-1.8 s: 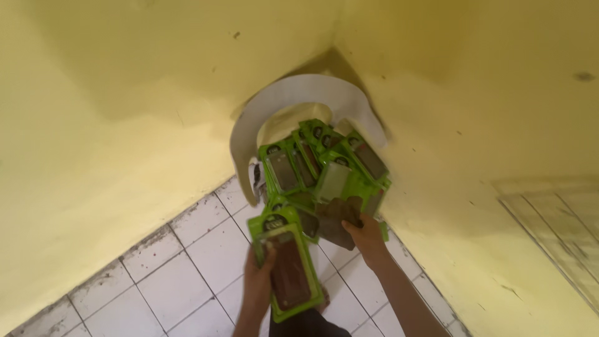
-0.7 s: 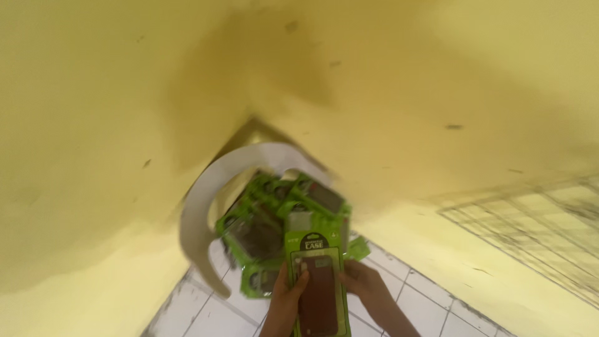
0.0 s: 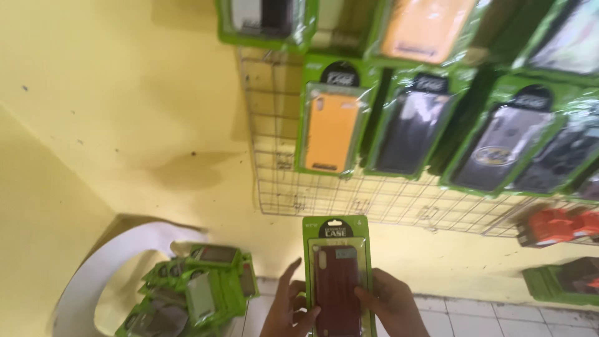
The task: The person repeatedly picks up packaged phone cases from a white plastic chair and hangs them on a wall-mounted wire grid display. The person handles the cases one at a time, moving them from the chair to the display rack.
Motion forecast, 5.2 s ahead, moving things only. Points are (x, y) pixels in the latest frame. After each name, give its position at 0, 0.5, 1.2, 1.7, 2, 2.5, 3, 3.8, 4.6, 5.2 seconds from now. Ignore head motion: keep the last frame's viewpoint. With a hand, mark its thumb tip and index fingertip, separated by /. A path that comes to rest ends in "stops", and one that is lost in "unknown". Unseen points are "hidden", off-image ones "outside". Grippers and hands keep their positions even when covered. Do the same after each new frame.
maroon phone case with narrow camera cutout in green packet: (338, 281) (414, 91) hidden hidden hidden hidden hidden hidden hidden hidden
dark brown cloth: (161, 318) (161, 318) (161, 318) (161, 318) (161, 318) (161, 318) (161, 318) (161, 318) (174, 326) (230, 313)
left hand: (316, 310)/(298, 259) (365, 140)/(365, 65) unknown
right hand: (358, 292)/(354, 276) (427, 117)/(424, 106) unknown

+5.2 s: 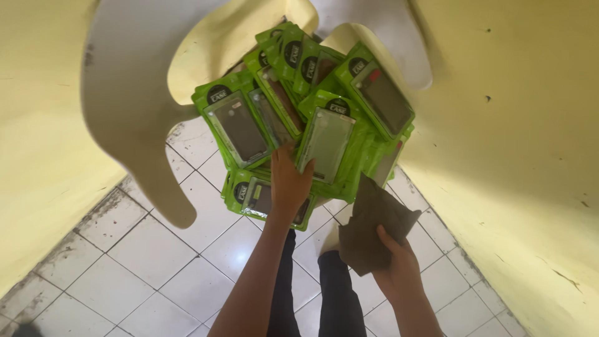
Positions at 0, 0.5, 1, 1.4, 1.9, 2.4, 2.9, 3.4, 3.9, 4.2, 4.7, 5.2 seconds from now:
dark brown cloth: (374, 227) (388, 249) (504, 304) hidden hidden outside hidden hidden hidden hidden hidden outside
pale green phone case in green packet: (328, 143) (324, 147) outside hidden hidden hidden hidden hidden hidden hidden hidden hidden
left hand: (314, 160)/(292, 143) (313, 165)/(297, 150) (306, 313)/(324, 251) unknown
right hand: (385, 228)/(379, 214) (397, 252)/(390, 243) (505, 325)/(493, 281) unknown

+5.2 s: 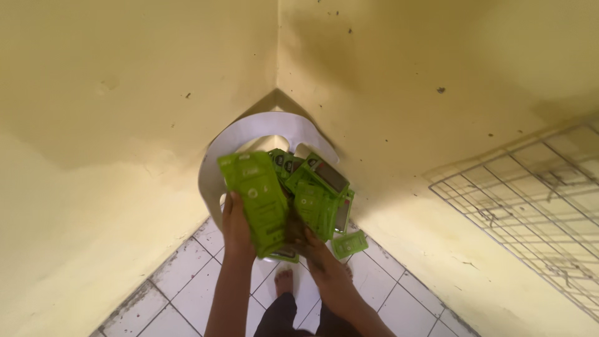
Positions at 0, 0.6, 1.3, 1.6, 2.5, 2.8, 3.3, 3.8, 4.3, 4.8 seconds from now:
dark brown cloth: (298, 231) (307, 200) (303, 187) stops
pale green phone case in green packet: (256, 202) (273, 266) (340, 232) (429, 276) hidden hidden hidden hidden hidden hidden
left hand: (234, 194)/(244, 185) (258, 262)/(253, 259) (334, 240)/(333, 224) (412, 264)/(409, 237) unknown
right hand: (312, 264)/(308, 240) (309, 204)/(314, 196) (344, 249)/(344, 236) (428, 290)/(430, 273) unknown

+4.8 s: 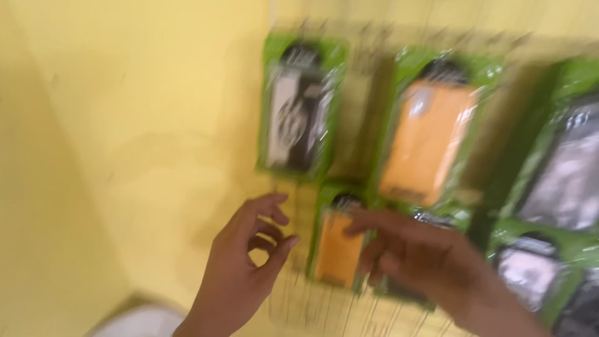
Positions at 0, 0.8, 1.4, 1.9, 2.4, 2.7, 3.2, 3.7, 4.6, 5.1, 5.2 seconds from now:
left hand: (289, 238)/(283, 197) outside outside outside outside outside outside outside outside outside outside
right hand: (385, 263)/(360, 219) outside outside outside outside outside outside outside outside/(8, 335) outside outside

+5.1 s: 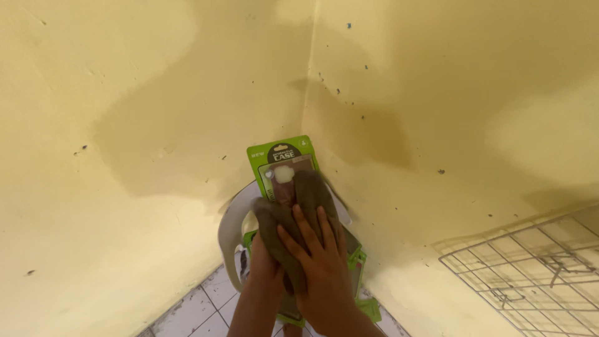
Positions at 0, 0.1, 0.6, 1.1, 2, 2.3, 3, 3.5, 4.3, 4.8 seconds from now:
dark brown cloth: (298, 225) (301, 224) (360, 233) (324, 224) (279, 197) (282, 218) (307, 276) (301, 269) stops
maroon phone case with square camera cutout in green packet: (286, 185) (289, 184) (294, 208) (309, 246) (287, 245) (277, 193) (266, 280) (287, 316) outside outside
left hand: (270, 214)/(286, 205) (273, 210)/(289, 200) (283, 216)/(284, 189) (293, 232)/(315, 228) (269, 206)/(282, 198) (256, 200)/(278, 194) (242, 270)/(263, 267) (268, 305)/(282, 301) outside outside
right hand: (284, 270)/(278, 224) (290, 278)/(283, 235) (381, 242)/(359, 236) (328, 252)/(336, 215) (291, 237)/(271, 195) (282, 263)/(269, 221) (314, 290)/(314, 299) (302, 290)/(304, 280) outside outside

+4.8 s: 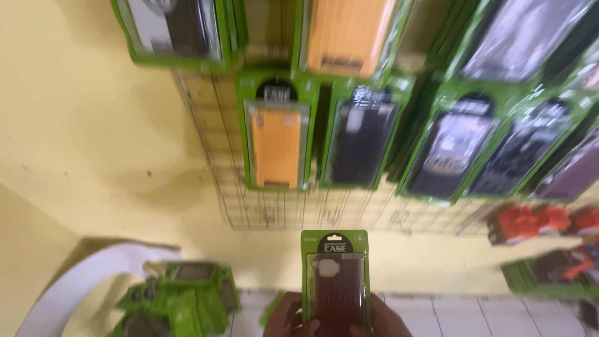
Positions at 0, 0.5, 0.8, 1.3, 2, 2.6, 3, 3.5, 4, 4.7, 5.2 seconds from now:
dark brown cloth: (145, 325) (145, 325) (145, 325) (145, 325) (145, 325) (145, 325) (145, 325) (145, 325) outside (234, 316) (262, 318)
maroon phone case with square camera cutout in green packet: (337, 288) (363, 105) outside hidden hidden hidden hidden hidden hidden hidden hidden
left hand: (318, 321)/(312, 300) (342, 137)/(320, 94) (410, 20)/outside unknown
right hand: (355, 316)/(352, 291) (401, 152)/(403, 102) outside unknown

